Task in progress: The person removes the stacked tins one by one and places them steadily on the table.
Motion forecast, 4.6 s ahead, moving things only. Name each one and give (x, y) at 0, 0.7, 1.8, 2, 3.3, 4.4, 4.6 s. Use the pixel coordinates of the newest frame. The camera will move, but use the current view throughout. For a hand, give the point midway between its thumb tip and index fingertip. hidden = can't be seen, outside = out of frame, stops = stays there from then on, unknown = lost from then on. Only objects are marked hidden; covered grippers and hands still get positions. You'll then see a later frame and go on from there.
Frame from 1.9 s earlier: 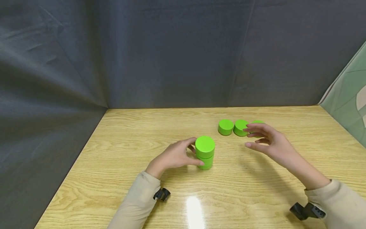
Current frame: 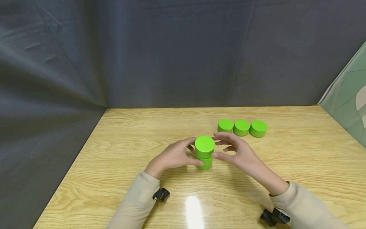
round green tin: (205, 147) (205, 147) (206, 147) (206, 146) (225, 142) (246, 140) hidden
right hand: (217, 143) (211, 144) (210, 144) (210, 145) (229, 140) (251, 138) unknown

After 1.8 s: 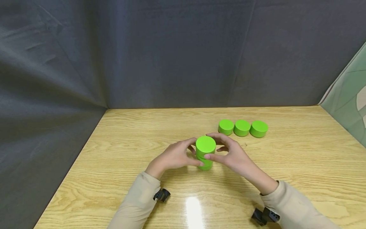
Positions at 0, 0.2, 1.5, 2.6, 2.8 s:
round green tin: (206, 147) (207, 146) (225, 142) (246, 140) hidden
right hand: (211, 144) (211, 145) (229, 140) (251, 138) unknown

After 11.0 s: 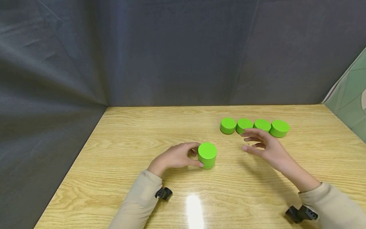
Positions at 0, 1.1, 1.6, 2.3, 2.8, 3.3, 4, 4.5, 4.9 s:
round green tin: (208, 153) (208, 153) (208, 153) (207, 153) (207, 153) (209, 152) (220, 148) (229, 146) (237, 145)
round green tin: (208, 166) (208, 166) (208, 166) (208, 166) (208, 166) (208, 166) (206, 160) stops
right hand: (248, 139) (223, 147) (216, 150) (213, 152) (212, 152) (213, 150) (224, 146) (234, 144) (243, 143)

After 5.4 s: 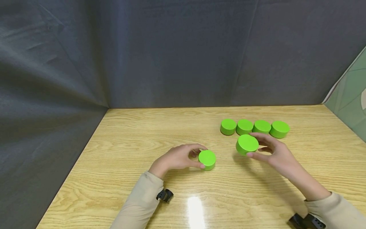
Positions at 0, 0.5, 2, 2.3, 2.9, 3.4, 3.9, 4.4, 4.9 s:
round green tin: (247, 144) (257, 143) (289, 138) (294, 135) (302, 134) (304, 132) (303, 131) (298, 132) (298, 132)
right hand: (253, 142) (264, 141) (293, 135) (300, 133) (309, 131) (310, 129) (311, 129) (305, 128) unknown

